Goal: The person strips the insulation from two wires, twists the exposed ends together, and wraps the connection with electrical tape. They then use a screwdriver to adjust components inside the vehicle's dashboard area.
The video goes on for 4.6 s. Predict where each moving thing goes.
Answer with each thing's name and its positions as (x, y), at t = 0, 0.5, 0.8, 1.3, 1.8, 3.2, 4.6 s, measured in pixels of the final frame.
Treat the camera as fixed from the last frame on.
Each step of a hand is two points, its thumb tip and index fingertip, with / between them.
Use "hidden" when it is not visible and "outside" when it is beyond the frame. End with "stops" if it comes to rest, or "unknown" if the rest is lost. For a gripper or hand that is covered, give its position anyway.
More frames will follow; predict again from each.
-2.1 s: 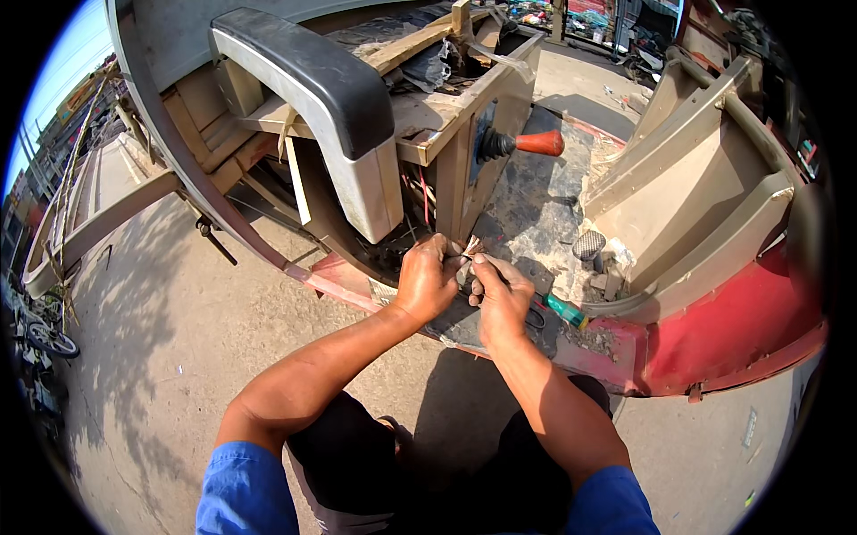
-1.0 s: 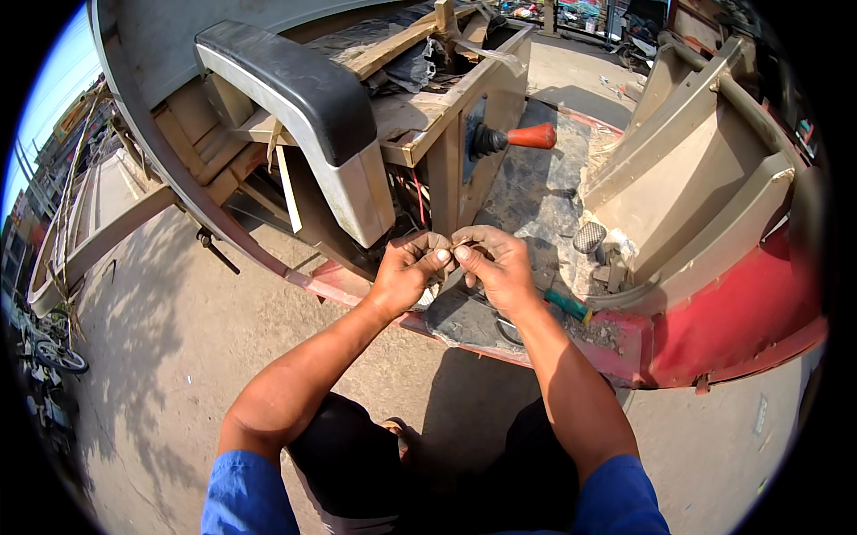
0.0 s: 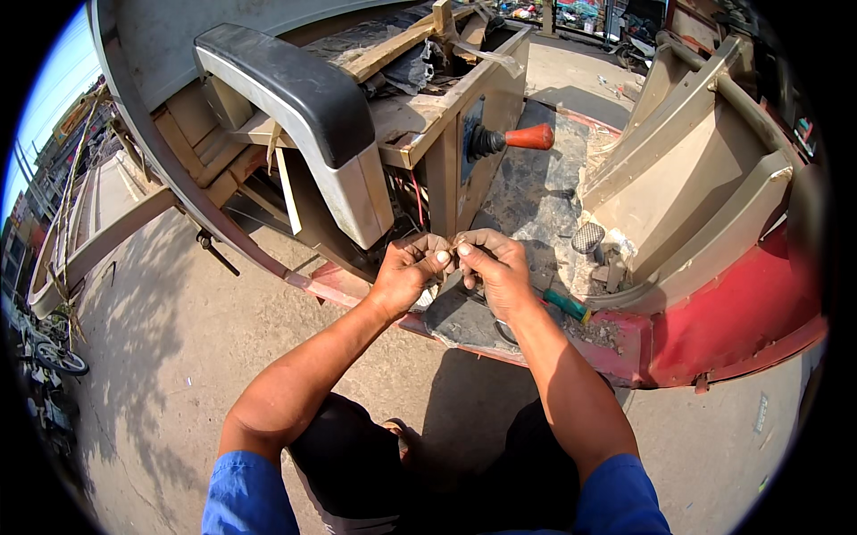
right hand: (464, 243)/(458, 244) (496, 230)/(494, 232) (512, 253)/(511, 250) (492, 257)/(491, 252) (510, 243)/(508, 242) (496, 261)/(494, 253) (482, 269)/(485, 264)

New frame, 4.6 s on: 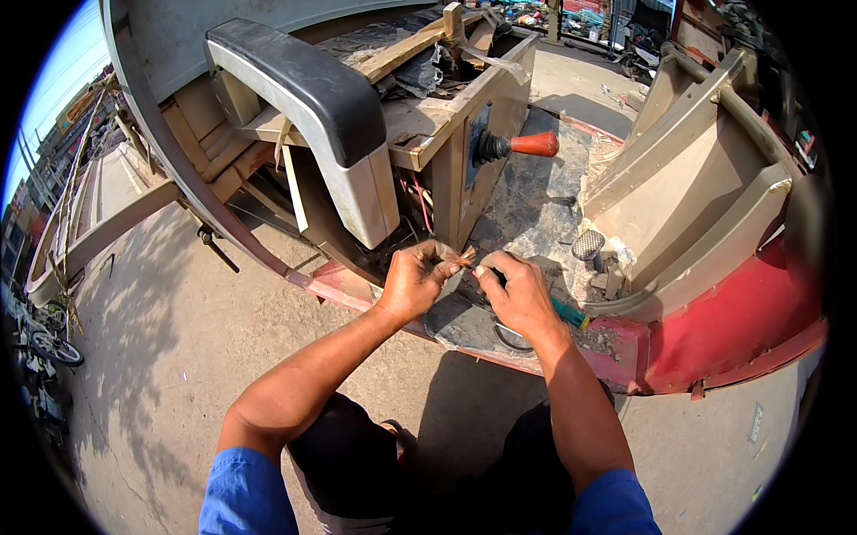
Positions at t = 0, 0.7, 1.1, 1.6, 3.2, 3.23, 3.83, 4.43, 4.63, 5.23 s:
dark cable with stripped copper end: (461, 259) (464, 259) (462, 263) (463, 268) (448, 261) stops
red and black wire with connector: (478, 273) (475, 272) (469, 277) (469, 300) (470, 306) (469, 306) (473, 303) (469, 297) stops
left hand: (453, 265)/(452, 262) (462, 255)/(462, 256) (457, 257)/(453, 263) (460, 265)/(449, 272) (455, 272)/(451, 288) (454, 272)/(452, 287) (454, 284)/(450, 284) (446, 283)/(446, 279) (450, 281)/(448, 277) (445, 291)/(452, 281)
right hand: (484, 273)/(486, 268) (483, 273)/(486, 267) (477, 281)/(482, 264) (466, 284)/(466, 261) (471, 281)/(475, 277) (470, 282)/(474, 278) (470, 279)/(475, 287) (475, 277)/(475, 279) (470, 288)/(475, 272) (473, 273)/(476, 288)

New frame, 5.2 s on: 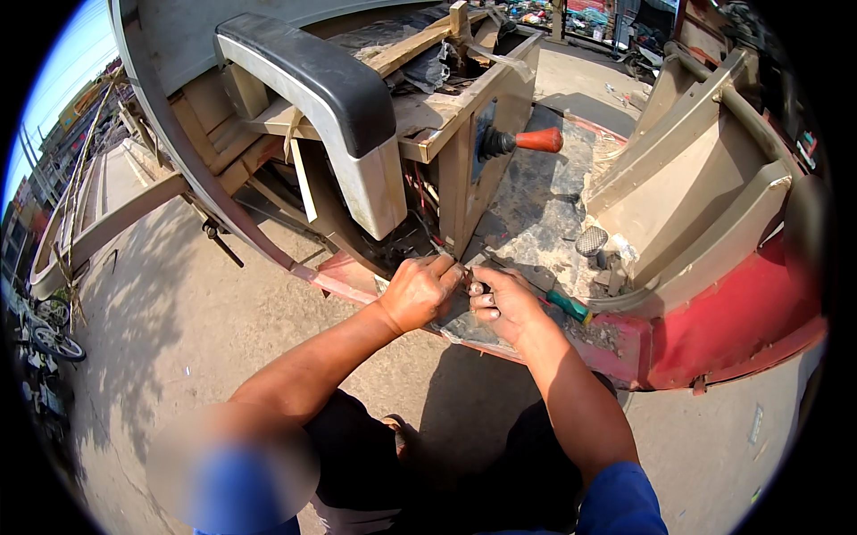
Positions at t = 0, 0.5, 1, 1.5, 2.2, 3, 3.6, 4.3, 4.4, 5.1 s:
red and black wire with connector: (469, 288) (468, 291) (465, 288) (474, 296) (474, 285) (487, 307) stops
left hand: (450, 285)/(457, 275) (448, 286)/(453, 275) (443, 285)/(448, 274) (453, 286)/(458, 273) (454, 263)/(461, 282) (452, 271)/(454, 285) (461, 280)/(454, 287) (455, 265)/(461, 282) (458, 268)/(462, 280) (465, 270)/(459, 282)
right hand: (477, 267)/(481, 282) (474, 275)/(480, 278) (478, 272)/(483, 263) (478, 266)/(480, 275) stops

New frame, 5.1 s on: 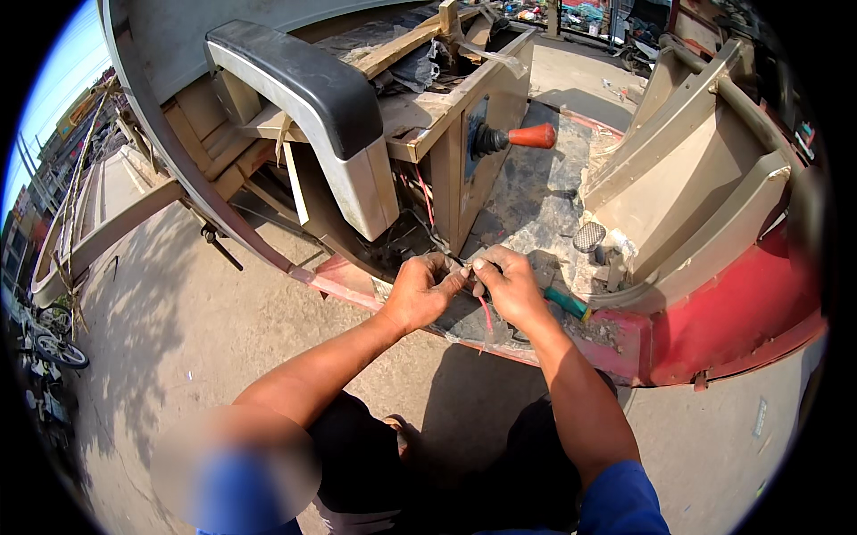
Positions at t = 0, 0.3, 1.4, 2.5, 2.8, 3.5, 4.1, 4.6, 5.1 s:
red and black wire with connector: (485, 308) (482, 308) (491, 302) (485, 288) (487, 294) (473, 272) (486, 292) (479, 275) (480, 290)
left hand: (461, 268)/(456, 280) (456, 265)/(460, 276) (463, 268)/(469, 265) (468, 277)/(458, 271) (458, 280)/(452, 271) (451, 267)/(450, 265) (449, 265)/(451, 256) (456, 271)/(452, 270) (453, 258)/(453, 263)

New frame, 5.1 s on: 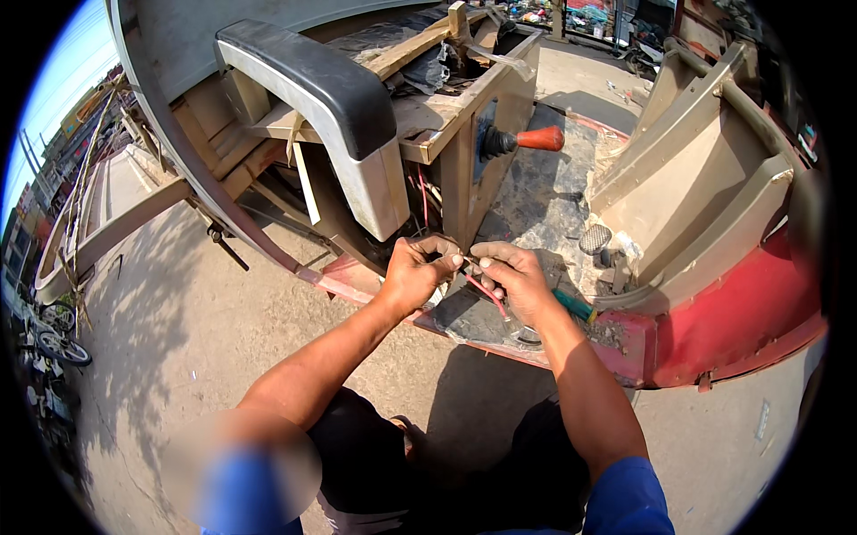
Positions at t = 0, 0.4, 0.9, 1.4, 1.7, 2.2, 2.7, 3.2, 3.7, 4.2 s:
dark cable with stripped copper end: (465, 258) (465, 259) (466, 264) (466, 262) (466, 269) (468, 267) (467, 278) (462, 266) (461, 271) (468, 267)
red and black wire with connector: (487, 292) (489, 271) (497, 294) (486, 272) (497, 297) (483, 279) (493, 305) (486, 275) (492, 302) (496, 298)
left hand: (461, 260)/(461, 264) (461, 258)/(461, 262) (465, 259)/(465, 255) (461, 261)/(459, 260) (459, 262)/(467, 256) (465, 268)/(464, 270) (451, 278)/(460, 270) (450, 265)/(457, 260) (446, 274)/(450, 268) (457, 274)/(463, 262)
right hand: (482, 261)/(474, 258) (477, 264)/(479, 255) (479, 257)/(482, 269) (477, 263)/(478, 254) (478, 263)/(477, 279) (485, 270)/(488, 268) (477, 271)/(485, 286) (476, 277)/(474, 259) (473, 269)/(476, 284) (481, 261)/(480, 277)

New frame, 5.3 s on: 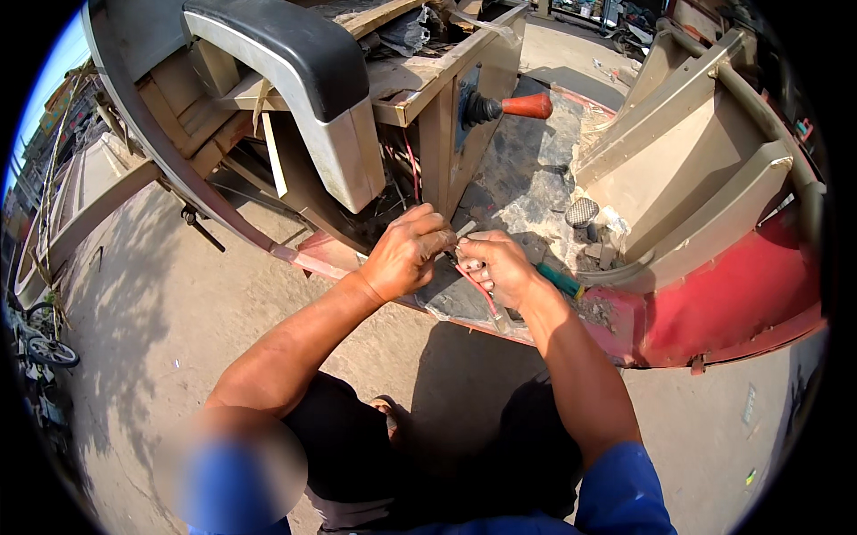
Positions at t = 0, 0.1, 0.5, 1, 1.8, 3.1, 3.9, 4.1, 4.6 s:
dark cable with stripped copper end: (449, 253) (450, 254) (450, 243) (449, 236) (423, 240) (420, 235) (413, 238) (412, 237) (404, 245)
red and black wire with connector: (478, 288) (480, 289) (476, 285) (463, 289) (436, 281) (408, 310) (405, 315) (403, 314) (399, 319)
roll of black electrical tape: hidden hidden hidden hidden (485, 264) (458, 258) (457, 279) (458, 280) (440, 281)
left hand: (439, 250)/(453, 239) (438, 251)/(456, 239) (436, 243)/(447, 232) (455, 258)/(451, 259) (433, 251)/(439, 251) (441, 256)/(432, 250) (421, 257)/(414, 245) (419, 257)/(413, 245) (414, 269)/(411, 257)
right hand: (462, 241)/(469, 260) (464, 243)/(471, 260) (463, 240)/(462, 259) (462, 256)/(455, 251) (494, 266)/(499, 259) (466, 273)/(466, 265) (458, 291)/(459, 280) (467, 296)/(473, 290) (438, 284)/(433, 282)

